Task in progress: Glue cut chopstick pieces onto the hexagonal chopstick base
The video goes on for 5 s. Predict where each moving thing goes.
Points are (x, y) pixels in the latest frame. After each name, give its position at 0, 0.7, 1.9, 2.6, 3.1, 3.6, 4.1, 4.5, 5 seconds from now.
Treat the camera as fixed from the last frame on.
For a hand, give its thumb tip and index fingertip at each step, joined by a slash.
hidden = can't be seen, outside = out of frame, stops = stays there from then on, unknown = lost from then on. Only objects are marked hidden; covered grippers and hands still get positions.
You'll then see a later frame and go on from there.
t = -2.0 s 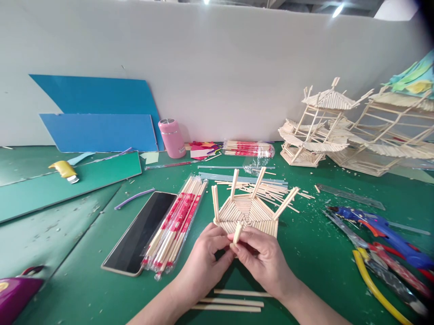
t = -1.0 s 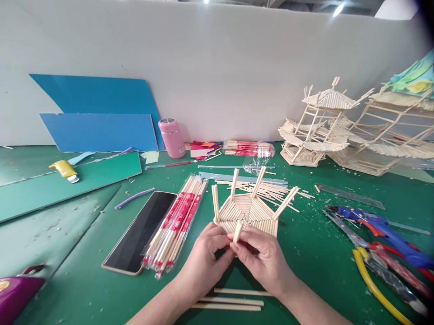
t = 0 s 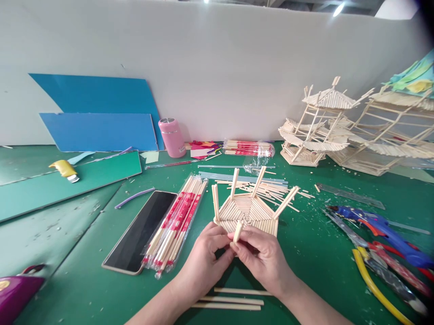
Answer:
hexagonal chopstick base with upright posts: (247, 215) (247, 216) (245, 218) (241, 221) (241, 222) (243, 234) (242, 233) (241, 229) (252, 224)
left hand: (236, 244)/(241, 256) (237, 246)/(239, 257) (237, 250)/(241, 255) (238, 252)/(236, 259) (238, 255)/(238, 259) (201, 229)/(212, 223) (208, 257)/(216, 247) (208, 250)/(212, 233) (227, 235)/(227, 203)
right hand: (236, 246)/(225, 238) (236, 247)/(224, 239) (235, 249)/(232, 246) (236, 249)/(233, 248) (237, 252)/(234, 247) (305, 241)/(301, 227) (269, 267)/(262, 255) (268, 257)/(262, 254) (287, 248)/(284, 248)

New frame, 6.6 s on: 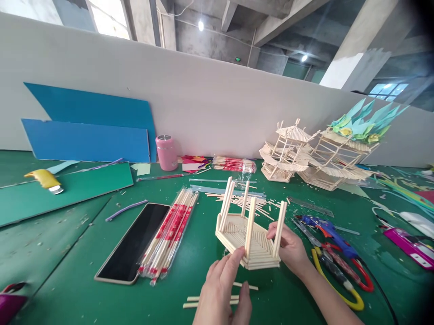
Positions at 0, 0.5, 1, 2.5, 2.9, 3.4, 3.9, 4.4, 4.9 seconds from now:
hexagonal chopstick base with upright posts: (248, 239) (245, 245) (257, 234) (232, 214) (233, 216) (233, 217) (234, 218) (234, 226) (231, 228)
left hand: (240, 282)/(245, 248) (214, 233)/(212, 227) (244, 226)/(244, 219) (221, 222)/(216, 209) (222, 224)/(218, 209) (223, 226)/(219, 211) (224, 227)/(220, 215) (212, 244)/(211, 238) (245, 300)/(252, 275)
right hand: (267, 243)/(268, 241) (265, 245)/(267, 244) (267, 222)/(264, 217) (256, 235)/(252, 226) (252, 236)/(247, 234) (251, 236)/(247, 237) (252, 237)/(248, 241) (249, 248)/(248, 254) (249, 255)/(245, 245)

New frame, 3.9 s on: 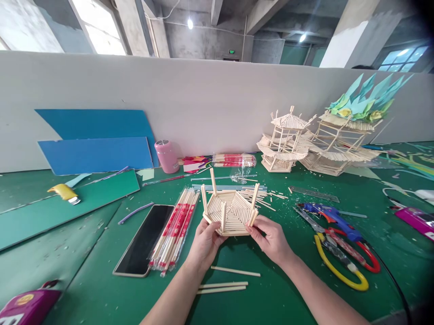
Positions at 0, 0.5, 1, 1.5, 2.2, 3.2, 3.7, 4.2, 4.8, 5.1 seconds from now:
hexagonal chopstick base with upright posts: (230, 212) (231, 220) (230, 222) (229, 220) (230, 218) stops
left hand: (222, 221)/(219, 211) (212, 237)/(212, 232) (243, 285)/(251, 263) (254, 283)/(249, 253) (258, 272)/(251, 244) (256, 270)/(251, 247) (250, 236)/(251, 224) (250, 229)/(257, 234) stops
right hand: (250, 228)/(247, 232) (248, 238)/(248, 244) (249, 245)/(245, 236) (255, 247)/(250, 235) (245, 240)/(241, 241) (247, 234)/(244, 239) (247, 235)/(248, 244) (247, 234)/(244, 242) (262, 220)/(261, 214) (252, 211)/(251, 215)

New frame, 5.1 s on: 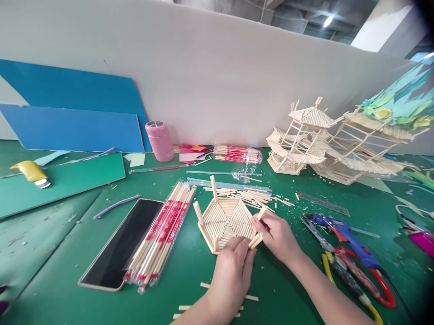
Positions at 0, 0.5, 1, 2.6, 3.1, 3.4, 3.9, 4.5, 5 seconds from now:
left hand: (252, 249)/(259, 252) (251, 248)/(258, 251) (252, 248)/(259, 252) (257, 251)/(258, 258) (256, 250)/(257, 260) (250, 257)/(251, 269) stops

